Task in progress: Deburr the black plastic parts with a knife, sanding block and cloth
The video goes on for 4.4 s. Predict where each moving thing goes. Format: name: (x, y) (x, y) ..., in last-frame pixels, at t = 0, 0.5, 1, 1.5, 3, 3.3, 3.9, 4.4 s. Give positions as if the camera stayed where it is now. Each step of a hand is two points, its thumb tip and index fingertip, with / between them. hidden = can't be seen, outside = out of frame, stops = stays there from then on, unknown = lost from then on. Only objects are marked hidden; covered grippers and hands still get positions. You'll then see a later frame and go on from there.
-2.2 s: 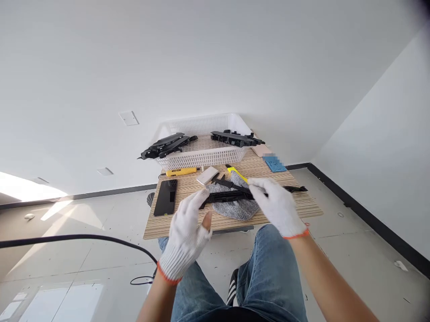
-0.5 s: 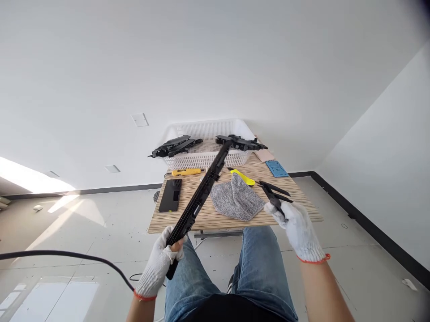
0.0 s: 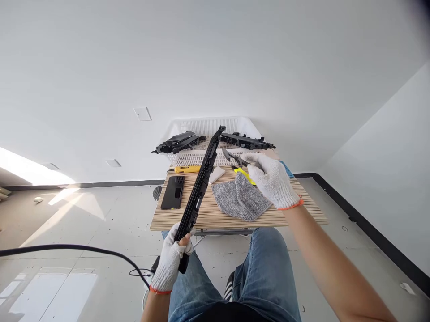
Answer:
long black plastic part: (199, 190) (202, 200) (200, 202) (200, 202) (203, 203) (205, 205) (206, 206) (211, 205)
black caliper: (242, 163) (236, 161) (231, 167) (231, 168) (234, 172) (234, 172) (244, 169) (237, 186)
left hand: (192, 232)/(189, 231) (196, 235)/(193, 236) (194, 237)/(190, 231) (193, 238)/(190, 231) (195, 242)/(191, 232) (202, 245)/(199, 241) (207, 245)/(201, 250) (212, 245)/(206, 249)
right hand: (250, 166)/(242, 157) (237, 165)/(233, 151) (232, 171)/(231, 155) (231, 173)/(233, 153) (238, 178)/(245, 153) (238, 178)/(242, 154) (244, 174)/(257, 143) (242, 189)/(242, 158)

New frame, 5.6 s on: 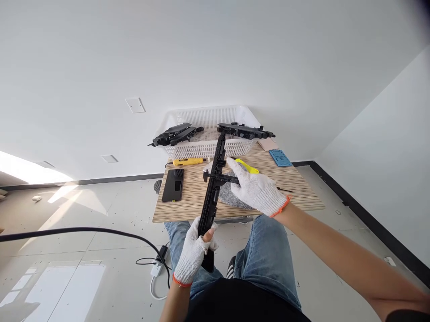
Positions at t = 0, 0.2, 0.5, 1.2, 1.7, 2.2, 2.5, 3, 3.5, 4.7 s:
long black plastic part: (212, 193) (212, 196) (209, 200) (214, 162) (212, 157) stops
black caliper: (231, 180) (230, 181) (229, 187) (231, 156) (227, 152) (227, 158) (224, 157) (229, 154) (229, 154) (229, 165)
left hand: (217, 226)/(213, 227) (216, 227)/(213, 227) (213, 232)/(212, 232) (215, 187)/(213, 186) (215, 178)/(211, 175) stops
right hand: (235, 183)/(230, 159) (236, 185)/(229, 161) (234, 192)/(230, 177) (240, 150)/(240, 156) (233, 146)/(235, 136) (227, 148)/(239, 160) (226, 149)/(239, 162) (238, 147)/(237, 143) (238, 150)/(238, 141) (237, 161)/(232, 150)

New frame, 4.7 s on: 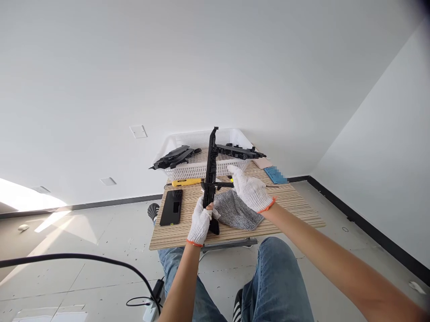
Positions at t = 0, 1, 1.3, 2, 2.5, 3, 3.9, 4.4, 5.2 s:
black caliper: (227, 185) (226, 186) (226, 184) (220, 202) (221, 199) (217, 198) (219, 194) (222, 196) (224, 198)
left hand: (215, 201)/(212, 197) (215, 201)/(211, 197) (214, 202)/(211, 196) (212, 203)/(210, 200) (213, 204)/(211, 199) (212, 204)/(209, 199) (215, 207)/(208, 201) (224, 216)/(218, 213) (219, 211)/(213, 200)
right hand: (235, 180)/(229, 170) (234, 179)/(232, 174) (235, 180)/(230, 171) (228, 197)/(226, 195) (229, 194)/(227, 194) (219, 200)/(222, 200) (221, 197)/(223, 199) (231, 195)/(227, 195) (220, 200)/(227, 197)

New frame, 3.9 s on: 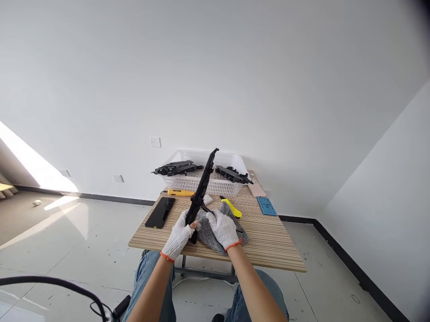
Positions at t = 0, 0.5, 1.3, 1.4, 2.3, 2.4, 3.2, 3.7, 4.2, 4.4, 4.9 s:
left hand: (199, 220)/(195, 214) (203, 230)/(200, 227) (201, 224)/(200, 215) (201, 224)/(200, 215) (202, 225)/(198, 220) stops
right hand: (208, 213)/(211, 216) (219, 214)/(216, 214) (208, 216)/(216, 216) (208, 217)/(215, 215) (212, 217)/(213, 221) (216, 216)/(213, 221) (215, 213)/(217, 226) (215, 214)/(217, 225) (215, 214)/(218, 222) stops

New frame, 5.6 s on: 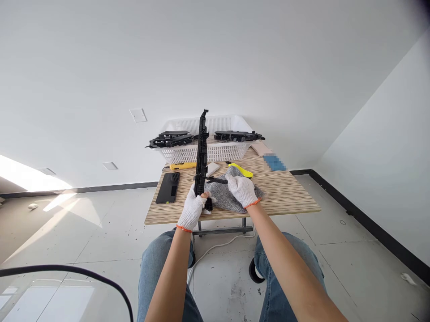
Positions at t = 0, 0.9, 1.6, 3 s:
right hand: (227, 178)/(228, 183) (225, 179)/(228, 189) (225, 177)/(230, 190) (228, 173)/(232, 191)

